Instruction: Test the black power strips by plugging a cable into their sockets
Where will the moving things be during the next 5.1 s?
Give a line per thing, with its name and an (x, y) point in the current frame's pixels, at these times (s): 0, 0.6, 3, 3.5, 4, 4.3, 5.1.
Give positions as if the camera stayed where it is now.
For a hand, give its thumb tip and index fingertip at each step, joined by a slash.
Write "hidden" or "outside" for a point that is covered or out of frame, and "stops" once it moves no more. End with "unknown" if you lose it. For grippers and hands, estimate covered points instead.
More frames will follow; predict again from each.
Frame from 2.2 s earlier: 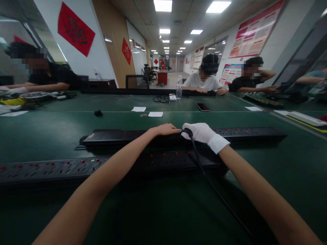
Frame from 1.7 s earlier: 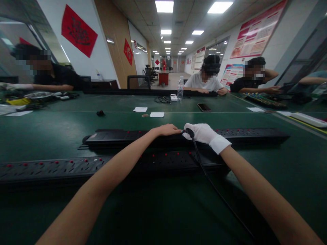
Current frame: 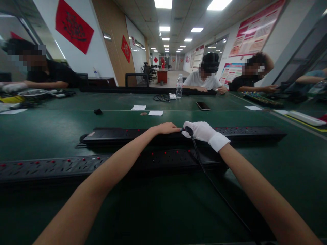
black power cable with plug: (189, 131) (190, 131) (201, 119) (177, 125) (178, 128) (178, 130) (178, 132)
black power strip with end label: (162, 137) (164, 138) (159, 135) (156, 135) stops
left hand: (183, 129)/(177, 133) (183, 129)/(178, 133) (174, 128)/(172, 131) (172, 126)/(171, 130) (172, 127)/(169, 130) (172, 127)/(170, 130) (172, 128)/(174, 130)
right hand: (184, 132)/(187, 128) (184, 132)/(187, 128) (192, 115)/(191, 116) (171, 127)/(175, 124) unknown

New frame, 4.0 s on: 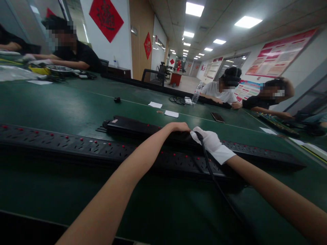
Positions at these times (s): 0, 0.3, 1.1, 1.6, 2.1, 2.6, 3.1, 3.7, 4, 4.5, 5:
left hand: (191, 132)/(188, 135) (191, 132)/(188, 135) (191, 133)/(192, 136) stops

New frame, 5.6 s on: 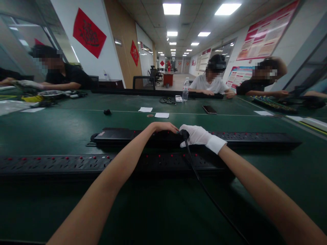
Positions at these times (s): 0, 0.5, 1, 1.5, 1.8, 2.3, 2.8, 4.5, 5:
black power cable with plug: (184, 135) (188, 134) (196, 133) (195, 133) (195, 134) (195, 133) (197, 131) hidden (188, 129)
black power strip with end label: (160, 138) (161, 138) (167, 138) (168, 140) (168, 141) (168, 141) (168, 140) (166, 138) (166, 138)
left hand: (177, 132)/(181, 133) (170, 140)/(179, 134) (178, 141)/(184, 132) (188, 130)/(186, 133) (188, 131)/(185, 133) (188, 131)/(185, 132) (188, 131)/(185, 132) (182, 129)/(180, 132) (180, 130)/(179, 133)
right hand: (182, 145)/(181, 132) (188, 145)/(186, 133) (189, 139)/(193, 132) (190, 132)/(194, 131) (190, 132)/(194, 131) (189, 132)/(193, 130) (192, 126)/(195, 129) unknown

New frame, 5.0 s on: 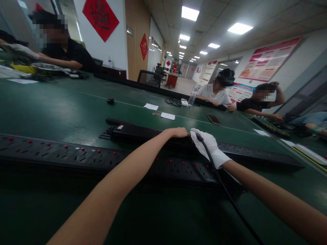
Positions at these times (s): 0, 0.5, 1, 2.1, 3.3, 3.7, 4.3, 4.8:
right hand: (193, 134)/(193, 130) (191, 137)/(193, 134) (191, 141)/(193, 133) (190, 141)/(194, 137) stops

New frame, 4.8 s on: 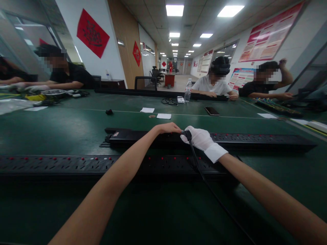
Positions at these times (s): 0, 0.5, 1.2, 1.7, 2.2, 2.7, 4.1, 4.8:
black power cable with plug: (188, 135) (187, 134) (187, 134) (187, 135) (188, 135) (188, 133) (173, 129) (174, 135)
black power strip with end label: (166, 139) (164, 139) (165, 138) (165, 139) (165, 138) (164, 139) (156, 137) (156, 138)
left hand: (182, 132)/(183, 134) (182, 132)/(183, 134) (182, 132)/(183, 134) (182, 132)/(183, 134) (181, 132)/(183, 133) (180, 132)/(182, 134) (170, 131)/(168, 134) (170, 131)/(169, 134)
right hand: (182, 135)/(188, 132) (182, 135)/(188, 132) (182, 135)/(188, 132) (182, 135)/(187, 132) (183, 133)/(187, 131) (183, 132)/(186, 131) (169, 128)/(175, 127) (169, 135)/(173, 132)

